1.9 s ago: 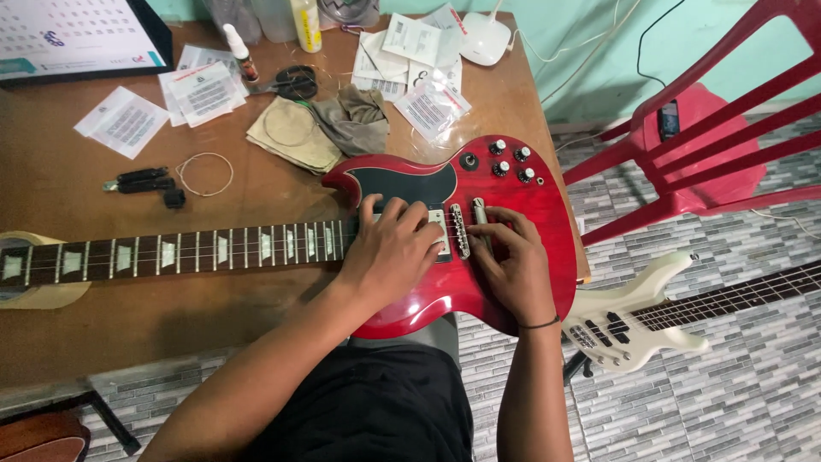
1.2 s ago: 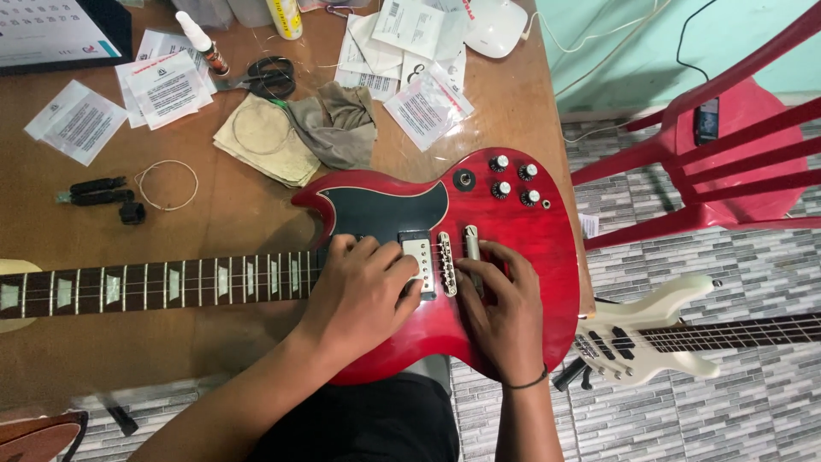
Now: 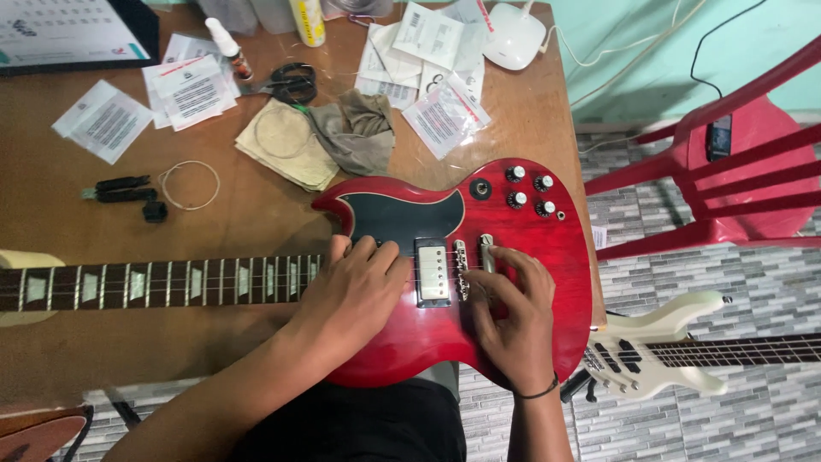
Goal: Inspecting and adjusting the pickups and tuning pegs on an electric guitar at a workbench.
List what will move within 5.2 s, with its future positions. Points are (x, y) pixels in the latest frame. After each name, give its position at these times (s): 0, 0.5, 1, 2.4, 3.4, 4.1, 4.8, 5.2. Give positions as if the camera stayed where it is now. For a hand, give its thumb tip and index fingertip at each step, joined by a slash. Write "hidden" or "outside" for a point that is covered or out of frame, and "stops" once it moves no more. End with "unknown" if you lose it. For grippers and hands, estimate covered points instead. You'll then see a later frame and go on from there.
left hand: (378, 271)/(385, 292) (290, 306)/(280, 296) (31, 344)/(17, 320) outside outside outside (237, 304)/(238, 297) (389, 300)/(383, 289)
right hand: (476, 290)/(464, 276) (323, 309)/(320, 297) (87, 339)/(66, 318) outside outside outside (288, 302)/(287, 291) (476, 296)/(474, 283)

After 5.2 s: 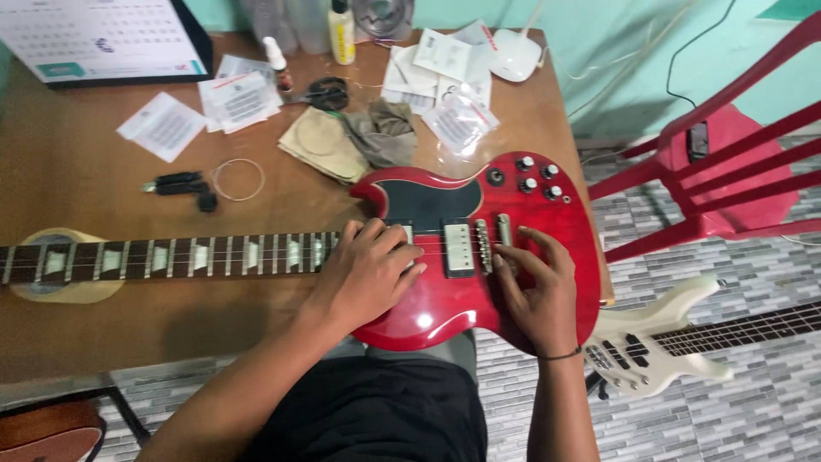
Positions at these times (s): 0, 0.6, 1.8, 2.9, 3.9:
left hand: (421, 265)/(413, 257) (457, 255)/(444, 250) (476, 247)/(462, 248) (469, 245)/(464, 233) (272, 288)/(260, 266)
right hand: (497, 259)/(495, 247) (496, 256)/(498, 247) (500, 249)/(499, 248) (498, 250)/(498, 245) (351, 294)/(340, 261)

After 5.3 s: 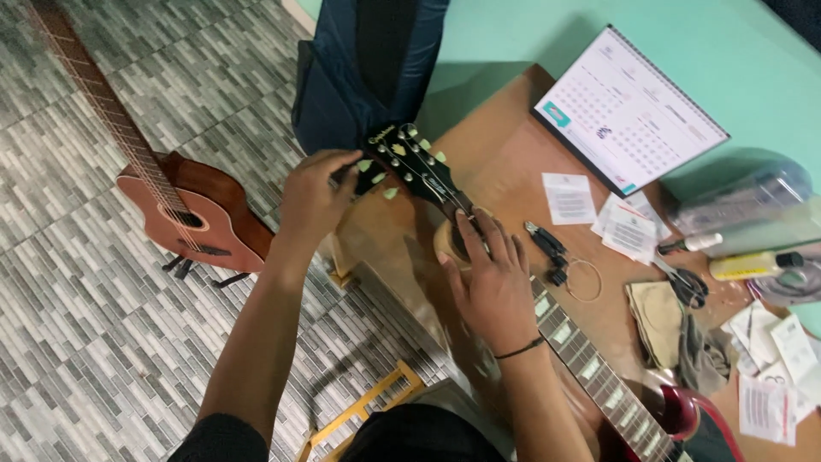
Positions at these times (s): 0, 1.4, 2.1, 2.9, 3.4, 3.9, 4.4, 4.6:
left hand: (355, 166)/(360, 152) (367, 163)/(365, 171) (366, 169)/(360, 165) (367, 162)/(356, 176) (363, 154)/(363, 176) (371, 162)/(366, 174) stops
right hand: (442, 254)/(458, 213) (441, 254)/(456, 205) (442, 253)/(456, 203) (520, 261)/(523, 272) (525, 267)/(528, 275) (472, 253)/(475, 220) (463, 242)/(463, 212) (470, 242)/(469, 217)

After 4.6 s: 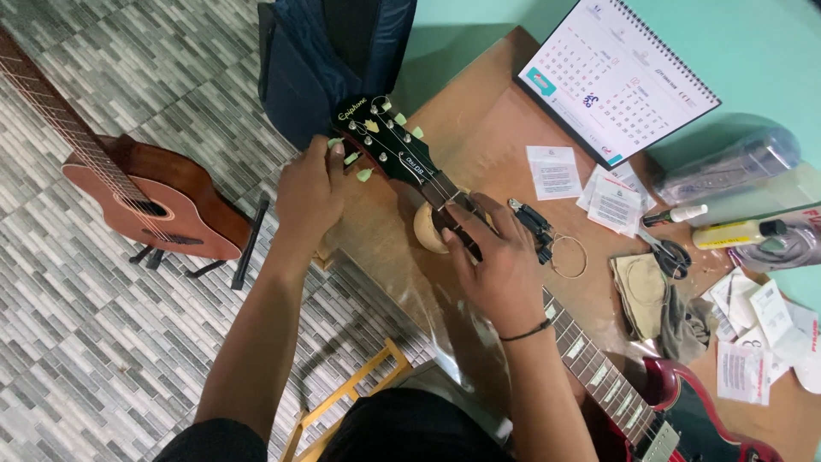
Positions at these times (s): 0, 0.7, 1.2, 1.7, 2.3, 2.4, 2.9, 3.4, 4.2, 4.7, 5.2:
left hand: (337, 149)/(334, 155) (429, 215)/(416, 173) (446, 221)/(431, 168) (412, 189)/(401, 153) (414, 199)/(404, 171) (423, 204)/(414, 177) (489, 253)/(491, 223) (565, 326)/(568, 282) (653, 442)/(655, 411) outside outside
right hand: (448, 231)/(446, 204) (459, 233)/(460, 207) (455, 234)/(464, 198) (472, 226)/(470, 222) (488, 216)/(484, 217) (488, 223)/(483, 223) (560, 259)/(555, 265) (602, 352)/(591, 357) outside/(696, 461) outside outside

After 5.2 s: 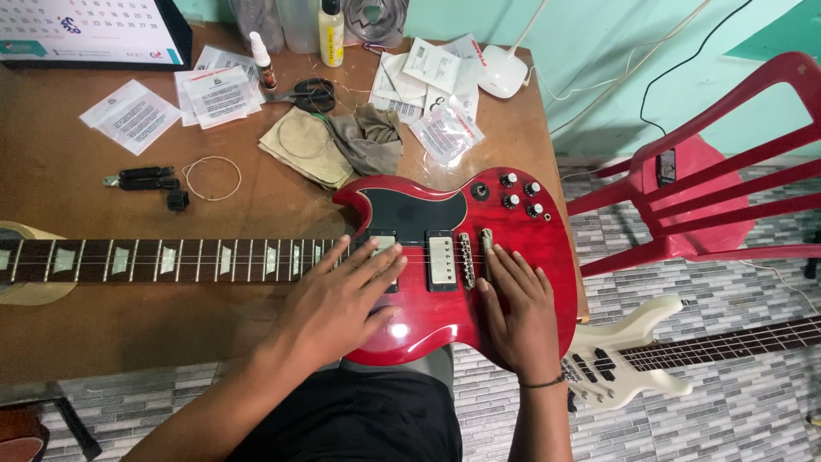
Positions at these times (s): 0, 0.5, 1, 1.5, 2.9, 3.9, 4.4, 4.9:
left hand: (399, 310)/(402, 263) (361, 314)/(346, 245) (100, 307)/(46, 255) outside outside (37, 318)/outside outside outside
right hand: (482, 282)/(486, 250) (389, 297)/(389, 251) (209, 247)/(227, 249) outside outside (170, 322)/(135, 271) (279, 318)/(264, 269) (211, 332)/(187, 269)

